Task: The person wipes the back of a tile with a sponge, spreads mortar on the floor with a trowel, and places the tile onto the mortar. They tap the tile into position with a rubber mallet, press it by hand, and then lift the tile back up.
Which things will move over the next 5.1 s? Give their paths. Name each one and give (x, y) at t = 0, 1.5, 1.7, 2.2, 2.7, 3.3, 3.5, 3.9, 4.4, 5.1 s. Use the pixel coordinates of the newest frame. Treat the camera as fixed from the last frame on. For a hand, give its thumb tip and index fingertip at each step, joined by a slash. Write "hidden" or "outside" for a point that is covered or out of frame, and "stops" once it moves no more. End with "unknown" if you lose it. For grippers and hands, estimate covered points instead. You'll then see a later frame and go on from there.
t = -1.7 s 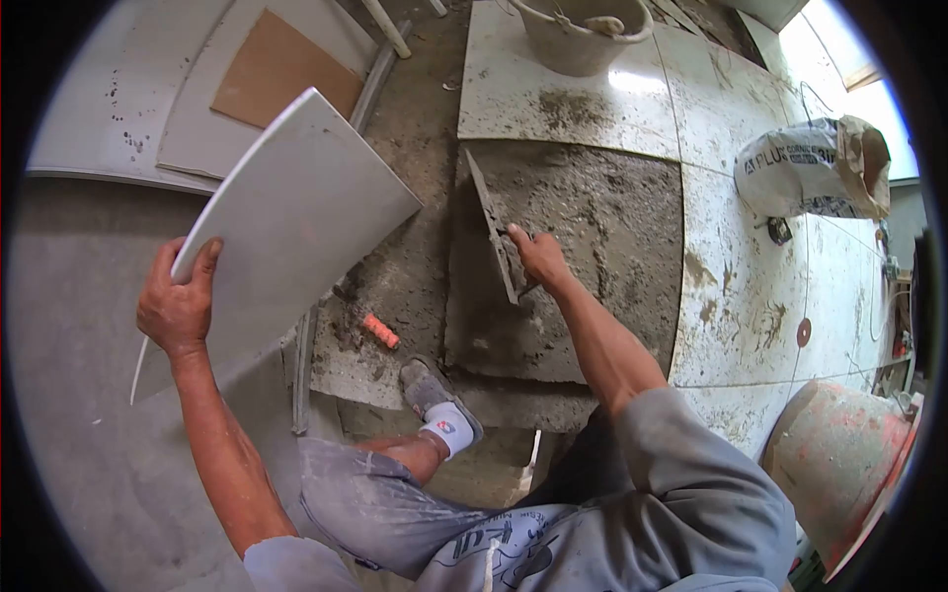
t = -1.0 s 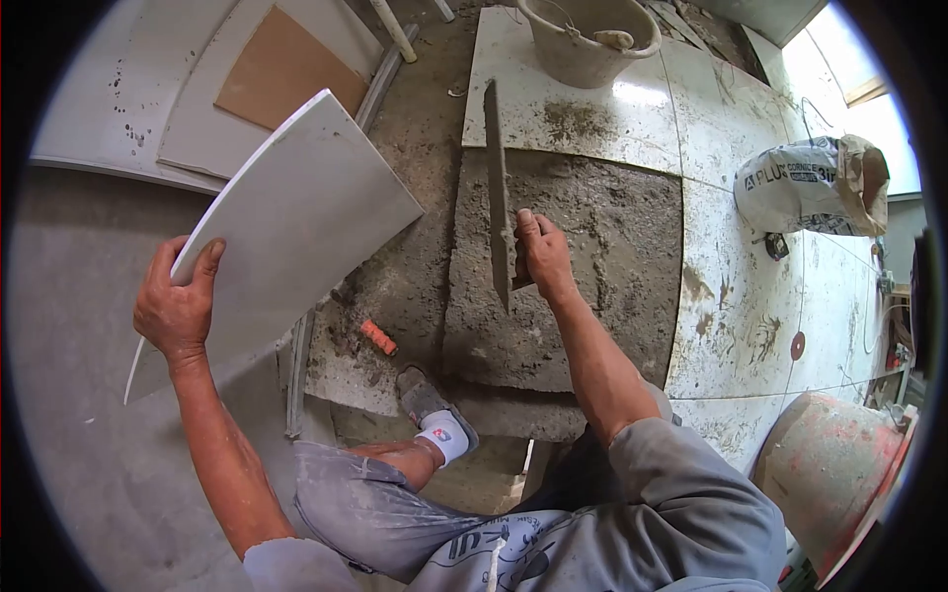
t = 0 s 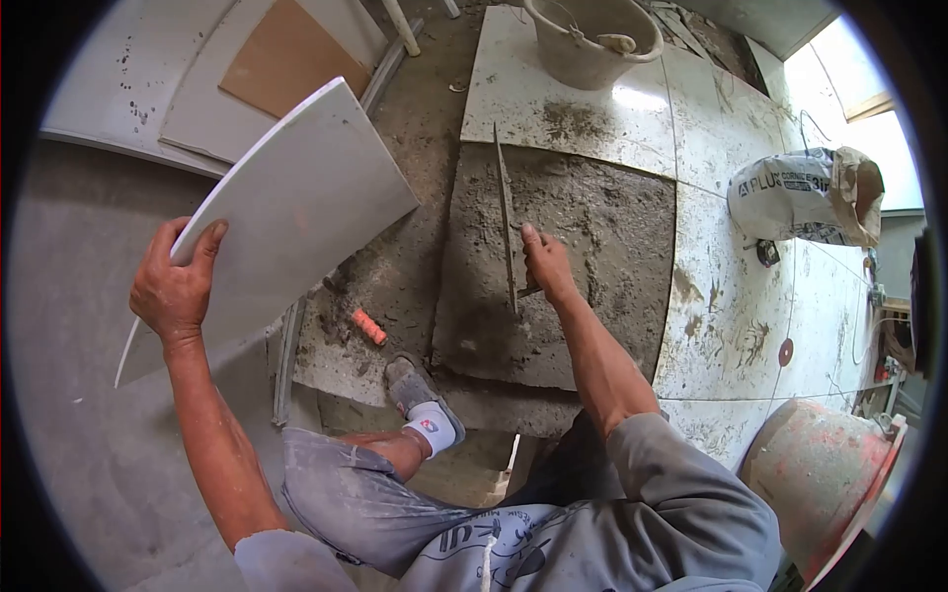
large white square tile: (293, 219) (251, 234) (217, 253) (276, 265) (245, 199) (536, 233) (557, 287) (567, 295) (564, 292) (552, 284)
left hand: (223, 224)/(188, 230) (219, 230)/(183, 245) (189, 258)/(156, 252) (214, 349)/(205, 348) (167, 329)/(176, 322) (336, 173)/(353, 206) (423, 214)/(415, 245) (450, 236)/(445, 269) (447, 235)/(442, 258) (451, 230)/(441, 253)
right hand: (524, 228)/(528, 257) (666, 305)/(684, 298) (403, 171)/(446, 119) (355, 181)/(379, 160) (349, 160)/(386, 137) (682, 220)/(683, 240) (694, 313)/(692, 321) (691, 314)/(687, 327) (686, 309)/(685, 318) (683, 300)/(683, 314)

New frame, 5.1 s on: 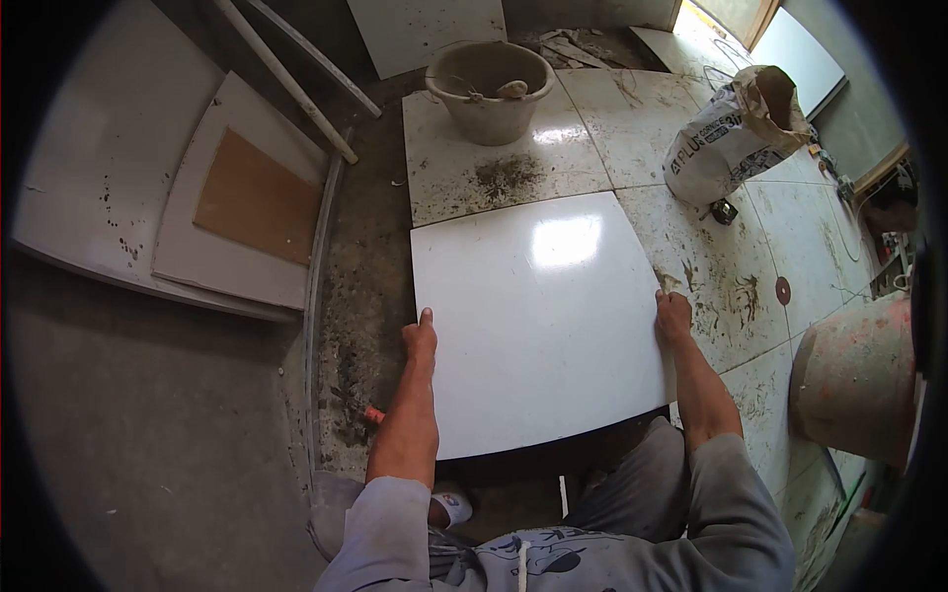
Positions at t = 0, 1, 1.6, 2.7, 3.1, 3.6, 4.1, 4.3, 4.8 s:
large white square tile: (533, 326) (538, 322) (538, 325) (549, 313) (548, 315) (544, 314) (538, 309) stops
left hand: (428, 309)/(427, 332) (420, 302)/(421, 323) (423, 298)/(424, 324) (428, 307)/(424, 323) (427, 312)/(416, 326) (428, 312)/(413, 325) (424, 327)/(414, 338) (379, 332)/(373, 356) (295, 118)/(282, 133)
right hand: (659, 290)/(664, 303) (673, 362)/(671, 367) (682, 376)/(678, 385) (670, 394)/(664, 396) (668, 395)/(662, 396) (667, 395)/(668, 398) (677, 410)/(687, 413) (725, 445)/(734, 448) (719, 262)/(727, 251)

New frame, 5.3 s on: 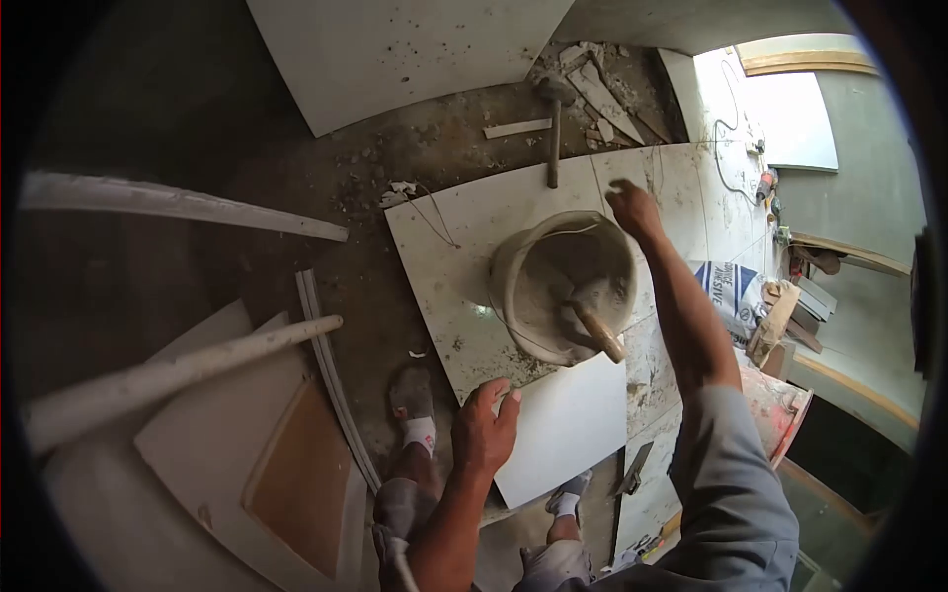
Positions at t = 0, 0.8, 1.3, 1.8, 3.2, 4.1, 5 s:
grey rubber mallet with wooden handle: (555, 112) hidden hidden (728, 482) (639, 517) (611, 515) (602, 471)
left hand: (516, 398)/(504, 387) (508, 384)/(498, 378) (531, 418)/(519, 415) (593, 575)/(575, 574) (462, 577)/(446, 567) (553, 506)/(558, 491) (551, 463)/(557, 438)
right hand: (610, 197)/(614, 187) (572, 122)/(586, 125) (817, 350)/(805, 324) (715, 508)/(717, 509) (621, 544)/(622, 541) (597, 532)/(592, 532) (587, 488)/(573, 488)

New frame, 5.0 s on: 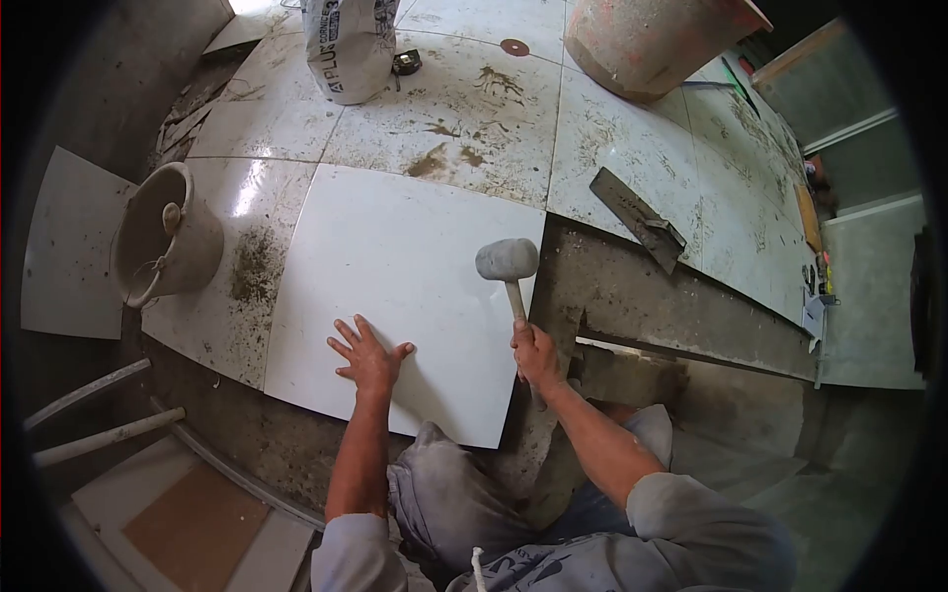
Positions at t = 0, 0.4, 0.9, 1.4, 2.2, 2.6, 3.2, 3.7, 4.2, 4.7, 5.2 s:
grey rubber mallet with wooden handle: (511, 277) (508, 242) (442, 189) (381, 168) (340, 208) (347, 209) (364, 284) (313, 227) (396, 295) (312, 328) (266, 304)
left hand: (410, 349)/(354, 317) (395, 308)/(328, 272) (392, 294)/(317, 261) (390, 295)/(318, 263) (384, 291)/(316, 263) (381, 297)/(312, 265) (344, 326)/(279, 319) (333, 314)/(271, 312) (315, 348)/(267, 346) (299, 374)/(268, 400) (301, 379)/(271, 403)
right hand: (517, 321)/(517, 343) (517, 288)/(517, 312) (451, 230)/(457, 258) (380, 206)/(387, 231) (363, 226)/(384, 237) (373, 239)/(396, 248) (394, 309)/(408, 315) (339, 287)/(357, 306) (389, 351)/(409, 357) (345, 362)/(369, 369) (309, 374)/(331, 381)

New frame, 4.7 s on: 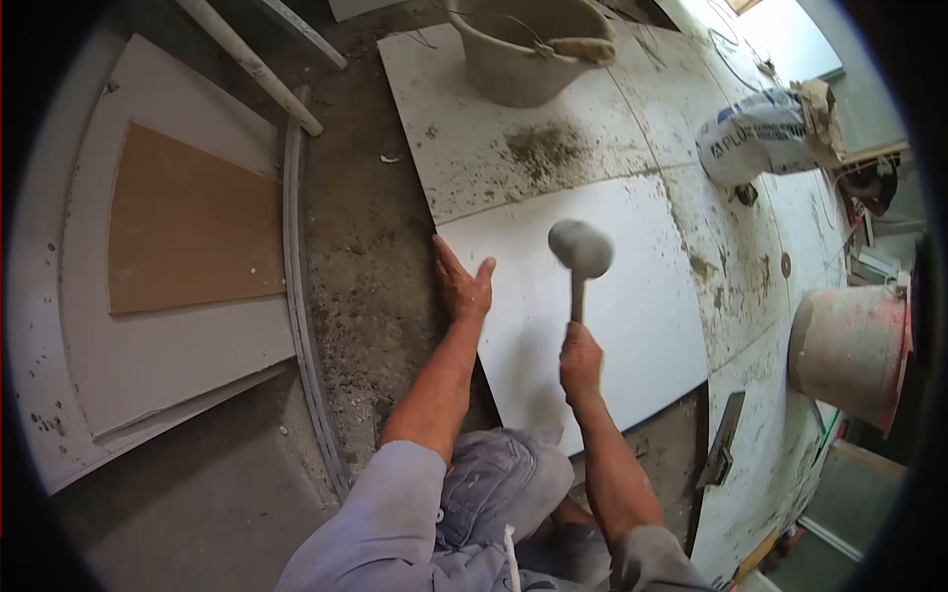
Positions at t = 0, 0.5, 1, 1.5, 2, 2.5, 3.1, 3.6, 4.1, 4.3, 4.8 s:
grey rubber mallet with wooden handle: (579, 266) (632, 232) (557, 257) (583, 277) (604, 359) (675, 412) (620, 373) (624, 414) (662, 420) (666, 411) (697, 402)
left hand: (492, 262)/(436, 239) (487, 266)/(436, 244) (473, 259)/(435, 239) (478, 255)/(439, 236) (527, 284)/(516, 249) (568, 326)/(576, 297) stops
right hand: (574, 321)/(569, 342) (589, 311)/(574, 329) (550, 314)/(553, 331) (578, 354)/(573, 367) (598, 406)/(596, 416) (632, 442)/(611, 444) (607, 419)/(592, 432) (609, 444)/(595, 454) (636, 451)/(615, 452) (643, 441)/(620, 445) (665, 432)/(639, 436)

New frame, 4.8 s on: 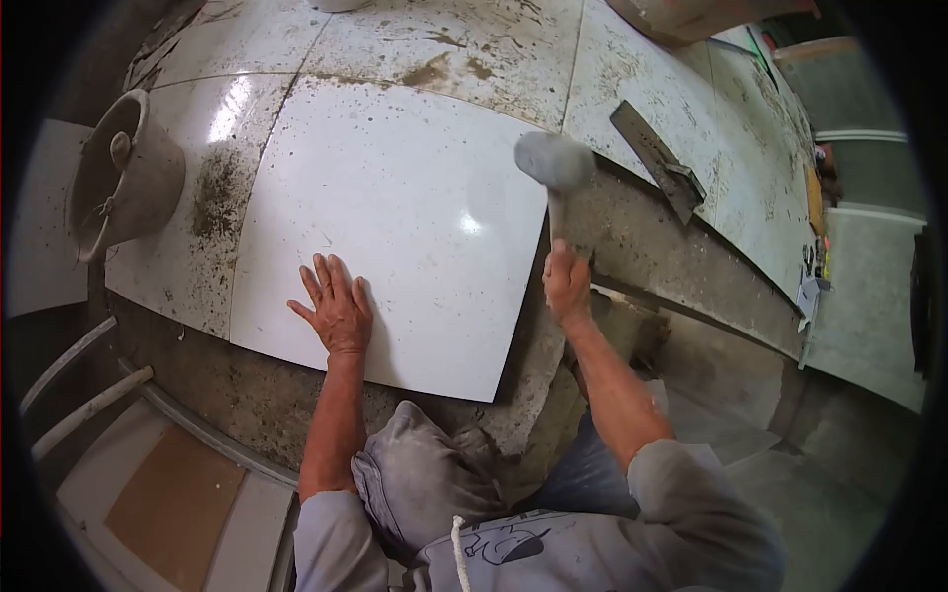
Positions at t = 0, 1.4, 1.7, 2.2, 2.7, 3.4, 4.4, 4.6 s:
grey rubber mallet with wooden handle: (555, 181) (411, 384) (430, 375) (493, 337) (517, 210) (437, 128) (321, 108) (299, 126)
left hand: (353, 279)/(330, 255) (344, 276)/(330, 255) (348, 277)/(334, 250) (365, 244)/(329, 225) (360, 176)/(308, 187) (359, 177)/(306, 184) (349, 177)/(302, 189) (354, 187)/(304, 195)
right hand: (550, 249)/(542, 271) (462, 400)/(487, 395) (479, 396)/(502, 394) (528, 372)/(546, 380) (530, 249)/(530, 278) (458, 153)/(473, 177) (336, 129)/(364, 147) (326, 142)/(356, 156)

